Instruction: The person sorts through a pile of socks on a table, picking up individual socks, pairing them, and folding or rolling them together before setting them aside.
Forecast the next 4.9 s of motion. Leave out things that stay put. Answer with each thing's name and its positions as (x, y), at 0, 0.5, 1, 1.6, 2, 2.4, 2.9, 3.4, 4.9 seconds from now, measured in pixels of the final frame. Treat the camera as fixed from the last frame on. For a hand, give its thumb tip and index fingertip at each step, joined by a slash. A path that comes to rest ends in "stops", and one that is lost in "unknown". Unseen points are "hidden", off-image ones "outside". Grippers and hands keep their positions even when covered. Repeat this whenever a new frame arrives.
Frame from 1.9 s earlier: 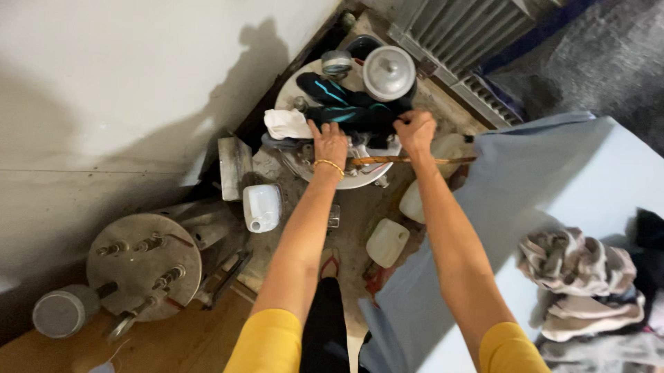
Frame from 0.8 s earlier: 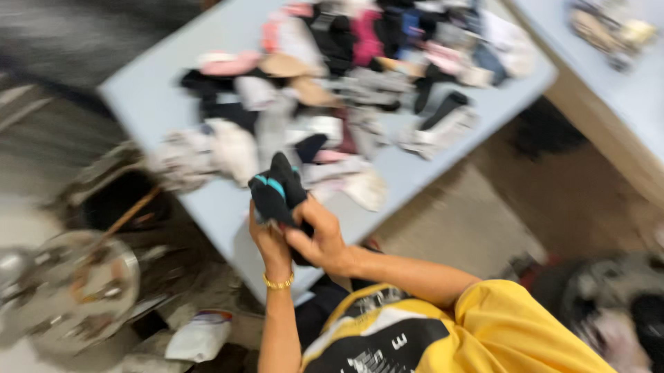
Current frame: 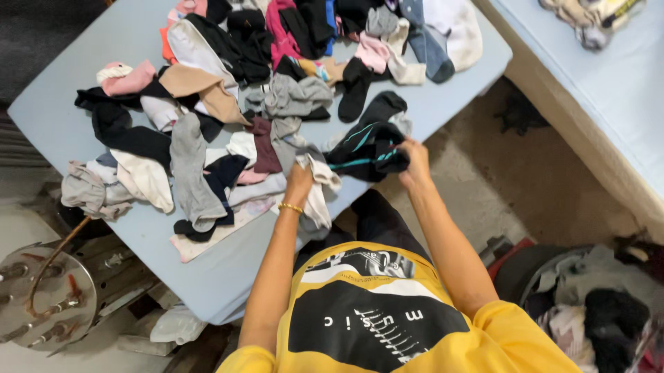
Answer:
black sock with teal stripes: (355, 145) (337, 89) (363, 62) (341, 121) (351, 131) (360, 114) (371, 118) (352, 137) (352, 137)
black sock with teal stripes: (386, 151) (362, 76) (412, 38) (394, 91) (416, 63) (407, 81) (391, 92) (358, 100) (358, 100)
white ankle sock with grey sole: (319, 186) (362, 106) (334, 106) (322, 128) (333, 134) stops
black, white and grey sock: hidden hidden hidden (354, 54) (354, 54) (354, 54) (354, 54) (345, 59) (295, 90)
blue polka-dot sock: (414, 12) (414, 12) (414, 12) (414, 12) (414, 12) (414, 12) (414, 12) (414, 12) (327, 40)
left hand: (309, 160)/(312, 164) (333, 101)/(330, 100) (311, 113)/(304, 109) (324, 146)/(290, 146) (367, 139)/(354, 119) (376, 126)/(363, 103) (372, 136)/(376, 126) (307, 84)/(285, 82) (267, 103)/(269, 103)
right hand: (398, 142)/(396, 129) (368, 99)/(369, 88) (418, 38)/(397, 19) (370, 147)/(353, 120) (397, 100)/(380, 75) (412, 80)/(414, 71) (391, 125)/(383, 106) (387, 76)/(383, 70) (333, 14)/(337, 38)

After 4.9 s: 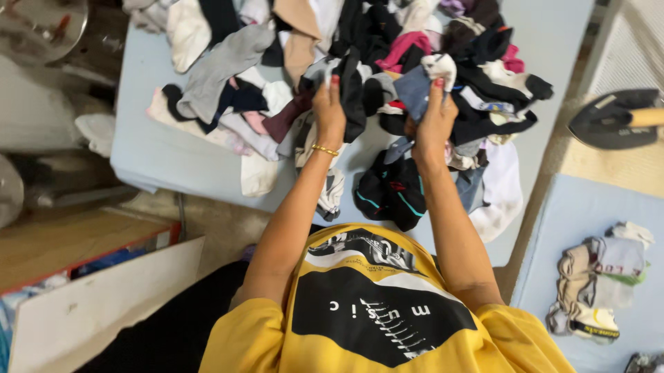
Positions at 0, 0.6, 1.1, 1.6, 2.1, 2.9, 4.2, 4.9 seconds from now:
black, white and grey sock: (349, 95) (365, 77) outside stops
blue polka-dot sock: (415, 93) (430, 79) (438, 49) (445, 28) (434, 42) (416, 15) stops
white and black sock with crest: (486, 102) (486, 102) (486, 102) (486, 102) (462, 71) (387, 64) outside outside
blue knit glove: hidden hidden hidden hidden hidden hidden (455, 51) (376, 29)
left hand: (335, 81)/(338, 83) (347, 61)/(343, 79) (369, 50)/(366, 11) (397, 99)/(415, 70) (399, 115)/(415, 90) (374, 32)/(371, 27) outside (367, 7)/outside
right hand: (440, 83)/(424, 100) (446, 88)/(434, 83) (439, 81)/(443, 71) (443, 92)/(472, 73) (472, 70)/(500, 58) (456, 72)/(468, 58) (499, 43)/(487, 42) (376, 73)/(399, 41)

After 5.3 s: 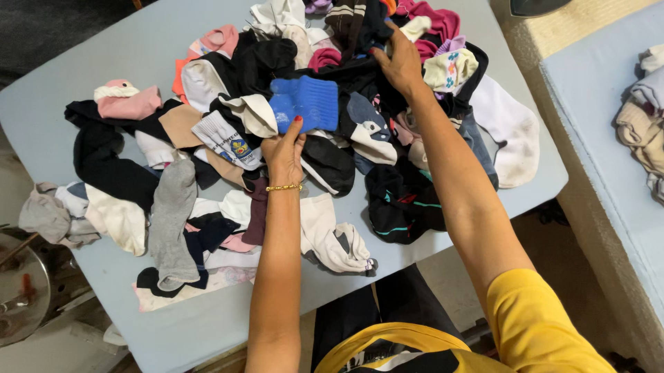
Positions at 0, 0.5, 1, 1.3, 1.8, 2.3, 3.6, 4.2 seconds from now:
blue knit glove: (305, 105) (316, 123) (319, 126) (318, 126) (319, 123) (333, 93) (248, 155) (292, 101)
blue knit glove: hidden hidden hidden hidden (375, 74) (389, 54) (313, 118) (307, 126)
dark maroon sock: hidden (382, 88) (381, 83) (370, 85) (400, 50) stops
brown sock with striped cuff: (344, 19) (351, 38) stops
left hand: (300, 119)/(289, 112) (306, 121)/(288, 110) (315, 128)/(304, 117) (329, 138)/(302, 117) (323, 142)/(282, 133) (319, 114)/(288, 82) (252, 152)/(253, 145) (306, 126)/(297, 115)
right hand: (381, 48)/(390, 21) (413, 87)/(408, 92) (413, 48)/(416, 47) (387, 97)/(384, 71) (435, 64)/(456, 60) (400, 65)/(400, 53) (322, 128)/(322, 101) (315, 189)/(306, 161)

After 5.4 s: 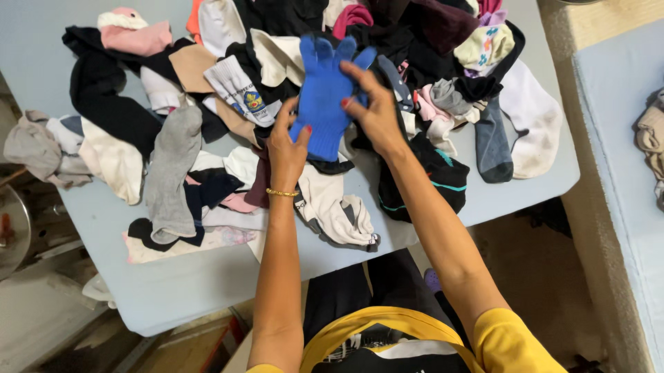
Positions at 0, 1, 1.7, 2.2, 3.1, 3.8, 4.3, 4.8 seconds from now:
blue knit glove: (326, 97) (322, 98) (329, 102) (330, 99) (328, 128) (324, 126) (319, 128) (323, 143)
blue knit glove: (328, 102) (325, 100) (331, 105) (332, 102) (333, 132) (328, 130) (323, 132) (326, 147)
left hand: (310, 130)/(297, 101) (325, 108)/(305, 78) (303, 123)/(300, 127) (328, 138)/(311, 139) (324, 169)/(319, 158) (296, 159)/(283, 153) (331, 157)/(316, 131) (315, 152)/(315, 138)
right hand: (342, 109)/(343, 67) (323, 106)/(329, 68) (339, 158)/(331, 180) (334, 131)/(328, 135) (332, 128)/(329, 116) (364, 102)/(355, 93) (358, 116)/(340, 122) (338, 158)/(341, 141)

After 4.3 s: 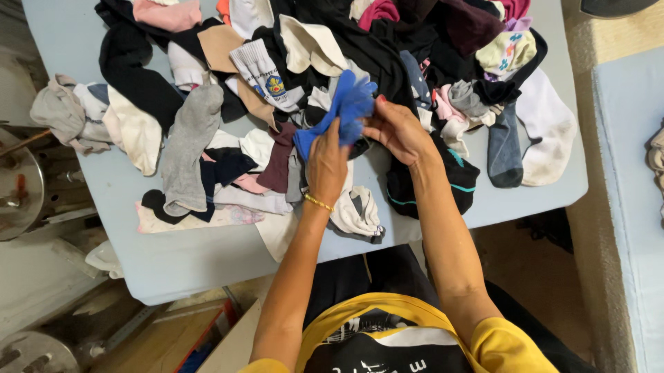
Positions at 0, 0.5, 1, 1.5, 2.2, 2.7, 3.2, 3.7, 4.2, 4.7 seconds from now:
blue knit glove: (340, 114) (344, 127) (346, 127) (346, 126) (335, 138) (359, 122) (354, 132) stops
blue knit glove: (344, 117) (346, 131) (347, 131) (347, 130) (339, 141) (362, 126) (358, 135) stops
left hand: (349, 143)/(336, 116) (334, 136)/(335, 123) (336, 135)/(340, 120) (332, 124)/(337, 113) (321, 121)/(320, 112) (360, 165)/(360, 133) (312, 166)/(301, 161) (311, 172)/(308, 154) (335, 156)/(334, 141) (346, 122)/(337, 116)
right hand: (380, 105)/(361, 109) (358, 142)/(362, 126) (359, 132)/(361, 125) (350, 142)/(350, 140) (381, 106)/(382, 103) (371, 129)/(378, 99) (370, 147)/(370, 129) (346, 183)/(338, 158) (346, 176)/(357, 138) (364, 128)/(369, 120)

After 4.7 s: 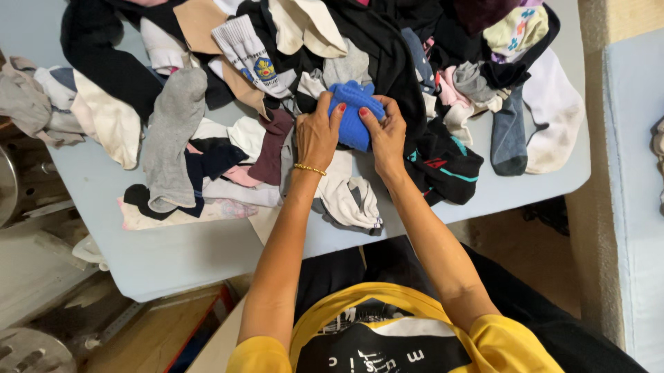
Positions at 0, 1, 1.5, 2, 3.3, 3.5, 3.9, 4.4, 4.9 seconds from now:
blue knit glove: (353, 114) (347, 117) (346, 117) (339, 116) (344, 125) (341, 127) (339, 124) (345, 125) (340, 127)
blue knit glove: (355, 117) (349, 120) (348, 120) (343, 119) (346, 129) (343, 130) (341, 127) (347, 128) (342, 130)
left hand: (343, 103)/(332, 96) (354, 129)/(343, 111) (349, 128)/(346, 108) (361, 137)/(347, 107) (339, 130)/(320, 119) (338, 130)/(321, 120) (334, 128)/(325, 125) (340, 132)/(331, 124) (340, 143)/(310, 128)
right hand: (362, 108)/(368, 99) (360, 107)/(365, 99) (357, 129)/(355, 121) (353, 128)/(360, 104) (343, 109)/(339, 93) (340, 109)/(337, 102) (345, 132)/(336, 129) (340, 106)/(340, 97) (361, 114)/(363, 104)

